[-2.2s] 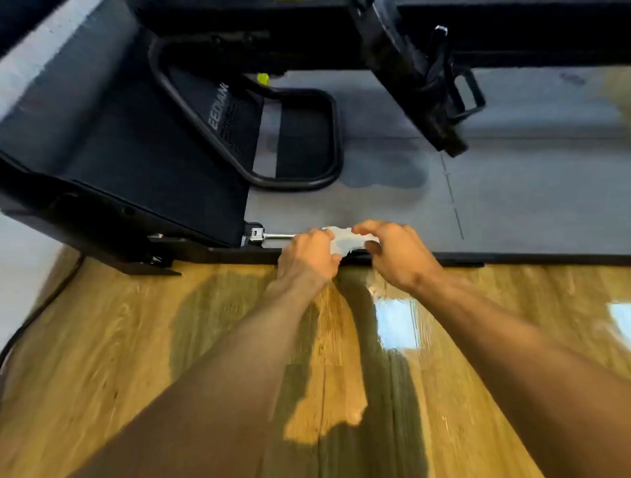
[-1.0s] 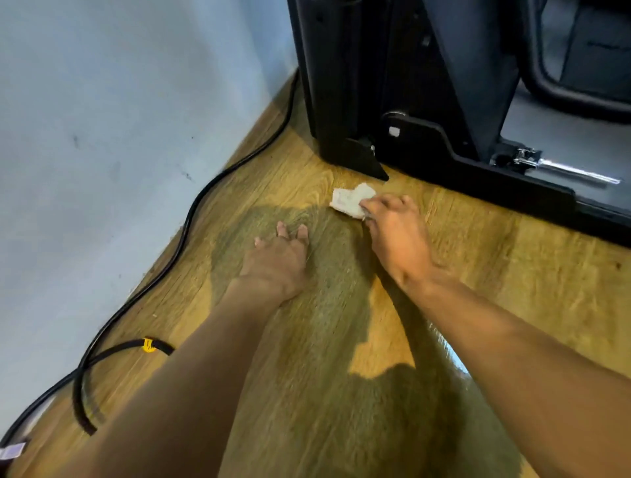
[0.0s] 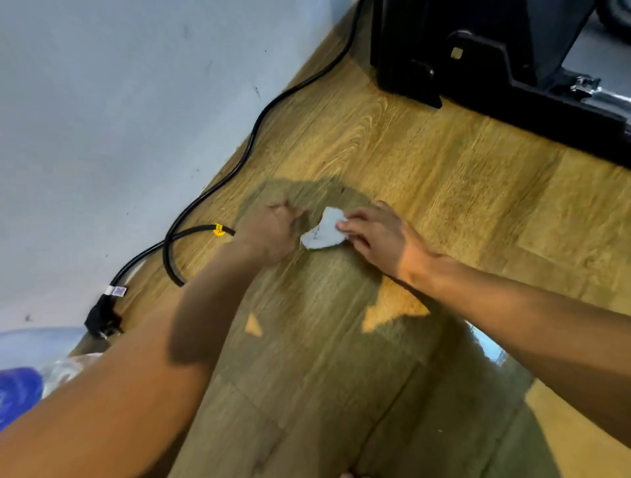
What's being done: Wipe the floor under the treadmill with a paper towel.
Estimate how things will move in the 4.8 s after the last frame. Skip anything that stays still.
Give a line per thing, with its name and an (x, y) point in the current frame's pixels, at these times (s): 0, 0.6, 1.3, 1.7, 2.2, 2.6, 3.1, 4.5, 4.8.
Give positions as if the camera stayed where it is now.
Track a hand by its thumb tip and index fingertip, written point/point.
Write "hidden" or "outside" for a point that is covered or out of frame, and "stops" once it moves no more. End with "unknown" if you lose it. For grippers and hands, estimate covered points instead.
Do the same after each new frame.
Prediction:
white paper towel: (325, 230) (300, 394) (381, 242) (390, 236) (422, 187) (430, 198) (440, 195) (422, 342) (451, 247)
left hand: (286, 229)/(305, 203) (291, 240)/(305, 210) (349, 221)/(354, 202) (380, 200)/(388, 184) (372, 204)/(387, 178) (376, 208)/(388, 178) (375, 214)/(390, 181) (412, 243)/(434, 219) (412, 238)/(430, 217)
right hand: (353, 237)/(339, 226) (340, 398)/(313, 388) (402, 274)/(387, 262) (410, 267)/(399, 258) (453, 197)/(438, 184) (467, 205)/(452, 191) (464, 213)/(451, 199) (468, 344)/(445, 326) (478, 270)/(465, 253)

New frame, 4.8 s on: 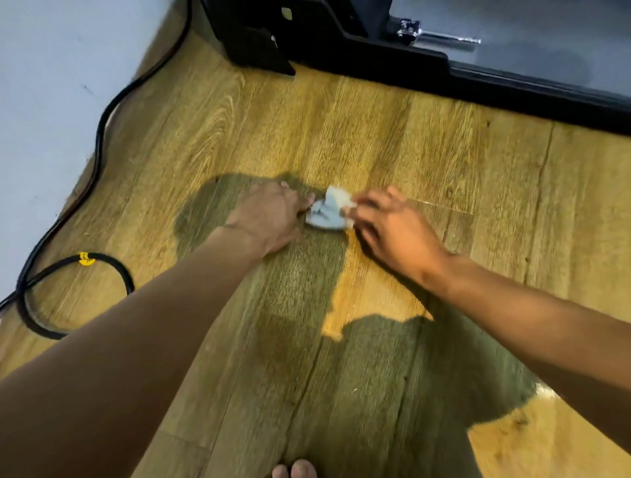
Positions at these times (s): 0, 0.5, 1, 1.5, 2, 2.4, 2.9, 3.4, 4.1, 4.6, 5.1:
white paper towel: (330, 210) (345, 192) (372, 159) (365, 198) (350, 405) (349, 377) (381, 279) (430, 118) (405, 220) (410, 253) (420, 322)
left hand: (293, 211)/(307, 186) (295, 207)/(315, 186) (296, 209)/(306, 190) (295, 214)/(311, 187) (299, 223)/(297, 217) (342, 211)/(373, 181) (348, 211)/(374, 185) (351, 210)/(372, 185) (352, 218)/(370, 186) (358, 223)/(374, 187) (393, 231)/(413, 201)
right hand: (358, 225)/(345, 213) (383, 174)/(367, 165) (403, 160)/(389, 147) (385, 236)/(375, 215) (375, 415)/(368, 394) (388, 379)/(364, 375) (421, 259)/(401, 242) (459, 118)/(448, 104) (449, 212)/(433, 197) (445, 259)/(430, 242) (457, 358)/(444, 338)

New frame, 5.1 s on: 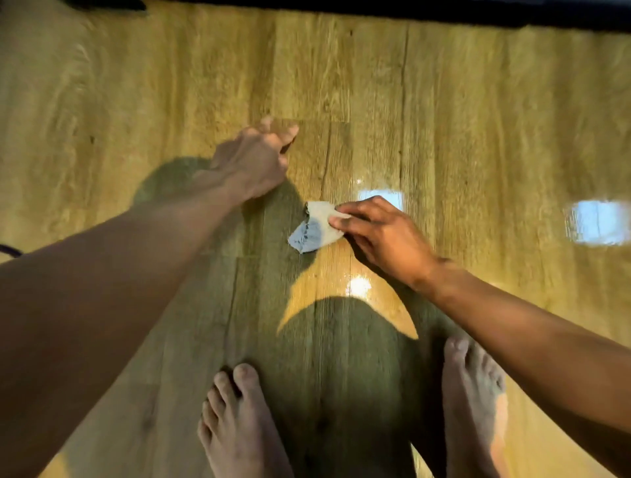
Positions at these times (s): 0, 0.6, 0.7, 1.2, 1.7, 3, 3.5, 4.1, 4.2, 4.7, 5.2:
white paper towel: (317, 227) (328, 237) (321, 140) (322, 75) (344, 100) (365, 203) (369, 180) (396, 27) (396, 44) (401, 200) (421, 283)
left hand: (279, 152)/(292, 120) (285, 141)/(293, 106) (285, 134)/(290, 95) (290, 144)/(288, 103) (293, 143)/(288, 105) (336, 148)/(323, 126) (344, 160)/(345, 104) (361, 183)/(342, 106) (361, 182)/(341, 105) (358, 179)/(340, 104) (358, 181)/(348, 105)
right hand: (353, 247)/(340, 234) (354, 209)/(334, 198) (349, 143)/(333, 130) (352, 99)/(331, 94) (372, 94)/(355, 91) (404, 231)/(386, 216) (404, 189)/(385, 176) (426, 24)/(413, 17) (425, 85)/(410, 70) (445, 198)/(403, 201) (458, 256)/(429, 242)

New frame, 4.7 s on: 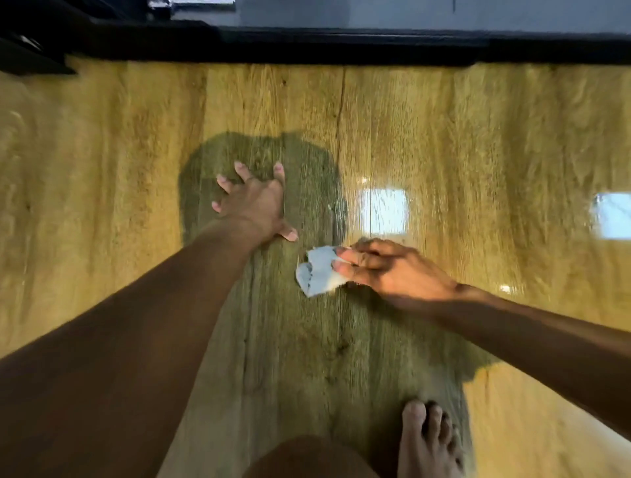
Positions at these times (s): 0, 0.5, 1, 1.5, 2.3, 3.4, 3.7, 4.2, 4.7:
white paper towel: (320, 271) (349, 351) (354, 277) (355, 185) (368, 89) (396, 300) (392, 333) (396, 125) (410, 82)
left hand: (294, 235)/(275, 157) (292, 239)/(280, 161) (312, 249)/(315, 158) (308, 247)/(313, 156) (311, 246)/(311, 158) (310, 246)/(313, 163) (310, 249)/(314, 159) (310, 246)/(310, 164) (304, 242)/(310, 160)
right hand: (356, 278)/(331, 264) (389, 322)/(358, 309) (398, 279)/(371, 261) (400, 204)/(374, 184) (404, 120)/(382, 102) (432, 298)/(410, 284) (432, 308)/(406, 302) (432, 123)/(416, 113) (441, 104)/(428, 94)

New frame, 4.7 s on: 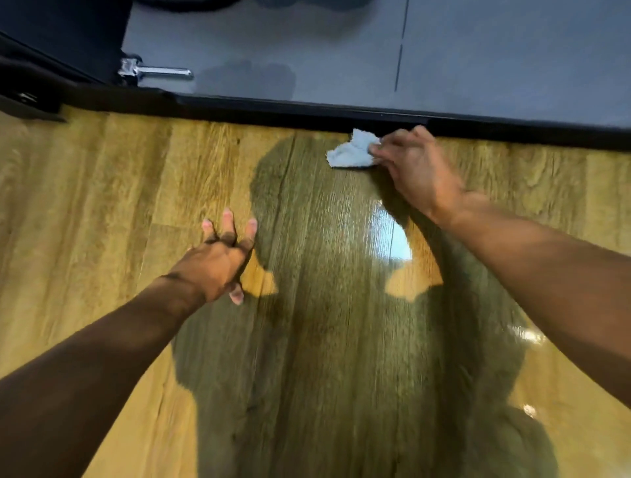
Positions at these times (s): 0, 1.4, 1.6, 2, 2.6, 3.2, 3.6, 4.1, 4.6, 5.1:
white paper towel: (354, 151) (349, 386) (345, 291) (382, 169) (373, 297) (376, 387) (392, 309) (392, 236) (415, 241) (409, 293)
left hand: (237, 294)/(253, 216) (293, 313)/(291, 223) (311, 296)/(307, 211) (318, 292)/(314, 206) (317, 291)/(316, 208) (334, 324)/(336, 232) (352, 306)/(352, 219) (357, 301)/(360, 207) (356, 301)/(360, 208) (364, 317)/(368, 219)
right hand: (384, 174)/(373, 162) (382, 358)/(360, 350) (381, 316)/(365, 305) (406, 191)/(396, 181) (405, 286)/(390, 272) (416, 423)/(401, 415) (425, 340)/(407, 324) (427, 249)/(409, 237) (457, 237)/(437, 221) (445, 307)/(428, 288)

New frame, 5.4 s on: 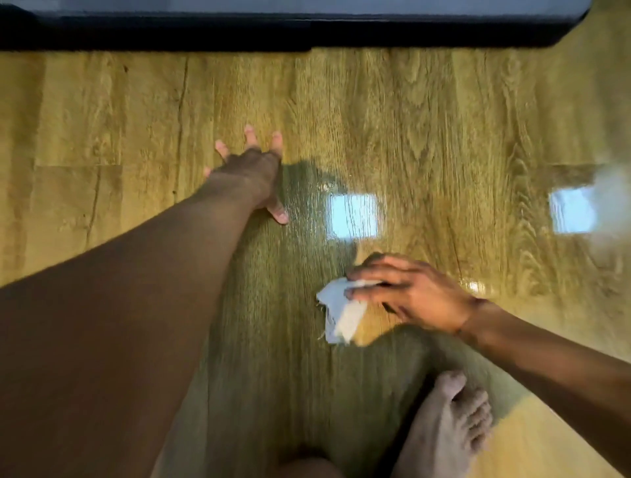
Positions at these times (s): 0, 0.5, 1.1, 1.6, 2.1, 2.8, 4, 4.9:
white paper towel: (343, 309) (330, 143) (337, 121) (342, 175) (362, 248) (366, 145) (392, 237) (410, 172)
left hand: (282, 223)/(277, 130) (300, 201)/(292, 110) (300, 199)/(293, 108) (302, 200)/(302, 120) (303, 225)/(308, 133) (310, 222)/(335, 132) (336, 230)/(335, 133) (373, 197)/(370, 111)
right hand: (379, 277)/(351, 269) (359, 161)/(349, 147) (357, 129)/(347, 113) (371, 181)/(356, 162) (403, 253)/(387, 245) (395, 137)/(383, 129) (428, 230)/(412, 216) (440, 180)/(428, 171)

